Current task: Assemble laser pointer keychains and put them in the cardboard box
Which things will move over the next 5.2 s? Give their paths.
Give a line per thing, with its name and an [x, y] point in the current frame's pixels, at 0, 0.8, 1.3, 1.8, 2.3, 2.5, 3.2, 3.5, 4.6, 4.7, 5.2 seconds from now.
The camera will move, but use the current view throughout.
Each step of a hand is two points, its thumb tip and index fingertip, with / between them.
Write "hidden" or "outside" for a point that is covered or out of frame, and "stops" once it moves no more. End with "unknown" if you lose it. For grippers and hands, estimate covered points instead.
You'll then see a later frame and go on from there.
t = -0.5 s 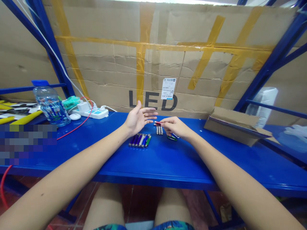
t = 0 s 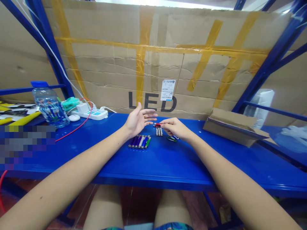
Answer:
red laser pointer keychain: [158, 125] [159, 124] [158, 124] [164, 119] [158, 122] [158, 122] [158, 125] stops
green laser pointer: [147, 142] [147, 142] [147, 142] [147, 142] [147, 142] [147, 142] [147, 142] [147, 142] [158, 145] [161, 147] [178, 125]
left hand: [141, 101]/[156, 111] [140, 100]/[156, 111] [140, 101]/[156, 111] [137, 99]/[151, 109] [142, 106]/[145, 114] [142, 119]/[141, 122] [141, 124]/[142, 127] [141, 124]/[142, 127] [150, 132]/[151, 135] [150, 130]/[151, 133] [160, 133]/[160, 135]
right hand: [160, 126]/[159, 129] [161, 123]/[163, 129] [161, 124]/[161, 130] [164, 120]/[161, 121] [157, 122]/[156, 123] [159, 123]/[157, 123] [160, 124]/[157, 124] [161, 122]/[159, 123] [154, 145]/[157, 145] [157, 145]/[158, 145] [177, 125]/[177, 119]

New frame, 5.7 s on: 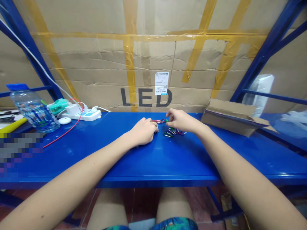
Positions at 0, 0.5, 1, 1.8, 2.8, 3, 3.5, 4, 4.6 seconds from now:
green laser pointer: [168, 121] [167, 120] [166, 120] [158, 121] [162, 122] [162, 122] [160, 123] [162, 121] [163, 122]
silver button battery: hidden [154, 136] [154, 136] [154, 136] [155, 137] [154, 136] [157, 121] hidden hidden
left hand: [153, 131]/[156, 134] [152, 132]/[155, 135] [150, 135]/[151, 138] [153, 120]/[156, 120] [157, 136]/[155, 138] [154, 136]/[153, 137] [156, 123]/[157, 123] [156, 127]/[156, 128] [155, 139]/[155, 141]
right hand: [168, 123]/[167, 118] [168, 122]/[164, 118] [166, 121]/[164, 121] [157, 124]/[155, 123] [161, 126]/[160, 123] [161, 126]/[159, 124] [160, 128]/[158, 125] [163, 125]/[161, 123] [163, 126]/[161, 124]

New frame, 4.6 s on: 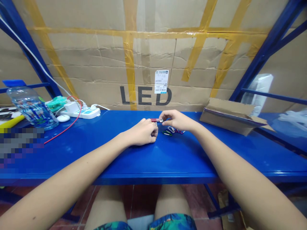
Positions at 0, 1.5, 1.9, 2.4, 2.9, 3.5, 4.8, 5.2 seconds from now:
green laser pointer: [162, 120] [142, 112] [147, 113] [149, 120] [150, 120] stops
silver end cap with ring: hidden [145, 129] [159, 112] [156, 118] [155, 119] stops
left hand: [154, 137]/[154, 139] [142, 108]/[144, 107] [150, 115]/[150, 114] [155, 121]/[154, 120] [154, 121]/[153, 123] [153, 123]/[153, 123] [154, 123]/[154, 124] [155, 120]/[155, 125]
right hand: [163, 124]/[161, 122] [146, 130]/[143, 131] [159, 112]/[160, 113] [156, 117]/[156, 118] [153, 119]/[158, 122] [155, 121]/[159, 122] stops

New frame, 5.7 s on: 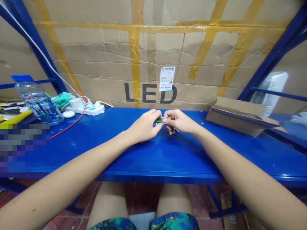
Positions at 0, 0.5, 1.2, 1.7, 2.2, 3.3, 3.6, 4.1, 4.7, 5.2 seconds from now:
left hand: [161, 122]/[161, 123] [158, 123]/[159, 124] [160, 121]/[159, 122] [159, 115]/[161, 117] [158, 121]/[158, 123] [158, 118]/[161, 121] [159, 116]/[160, 119] [161, 121]/[160, 124] stops
right hand: [160, 121]/[166, 123] [159, 121]/[165, 123] [162, 120]/[166, 121] [163, 117]/[166, 119] [161, 120]/[166, 121] [162, 120]/[168, 120] [162, 118]/[167, 120] [161, 122]/[169, 121] [162, 119]/[167, 119] [165, 117]/[165, 120]

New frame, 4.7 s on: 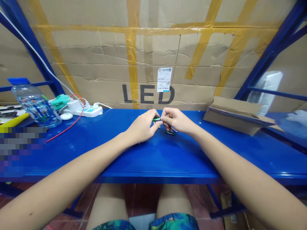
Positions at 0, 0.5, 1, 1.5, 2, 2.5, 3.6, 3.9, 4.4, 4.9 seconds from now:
green laser pointer: [156, 119] [157, 119] [156, 121] [157, 120] [155, 119] [158, 119] [151, 118] [150, 117] [150, 118] [151, 120]
silver end cap with ring: [161, 119] [160, 119] [160, 119] [159, 119] [159, 118] [160, 119] [156, 117] [155, 115] [155, 115] [156, 117]
green carabiner clip: [169, 132] [169, 132] [169, 132] [169, 132] [169, 132] [169, 132] [162, 128] [161, 121] [159, 118] [159, 117]
left hand: [160, 121]/[159, 121] [160, 121]/[158, 122] [159, 118]/[156, 126] [158, 122]/[156, 126] [159, 120]/[158, 124] [157, 122]/[156, 125] [156, 121]/[156, 121] [156, 118]/[151, 122] [155, 118]/[152, 121] [155, 119]/[155, 121]
right hand: [160, 119]/[164, 120] [162, 117]/[162, 120] [164, 119]/[162, 124] [161, 122]/[165, 127] [161, 119]/[166, 125] [159, 119]/[167, 125] [159, 126]/[161, 128] [158, 118]/[162, 120] [159, 118]/[162, 119] [161, 118]/[160, 121]

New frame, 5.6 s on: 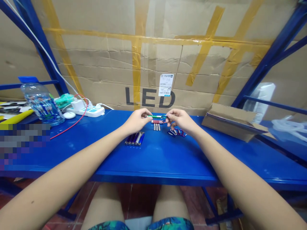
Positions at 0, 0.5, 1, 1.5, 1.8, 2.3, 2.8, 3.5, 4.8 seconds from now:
green laser pointer: [157, 117] [157, 121] [158, 121] [157, 123] [157, 123] [158, 123] [159, 123] stops
green carabiner clip: [166, 118] [166, 129] [169, 129] hidden hidden hidden hidden hidden hidden
left hand: [152, 118]/[152, 117] [158, 124]/[160, 122] [147, 102]/[155, 107] [137, 98]/[154, 107] [138, 98]/[155, 108] stops
right hand: [165, 115]/[167, 116] [158, 124]/[159, 129] [160, 123]/[165, 128] [159, 123]/[166, 128] [159, 124]/[166, 128] [160, 126]/[163, 127] [162, 124]/[163, 128] [162, 125]/[165, 129] [164, 122]/[163, 126]

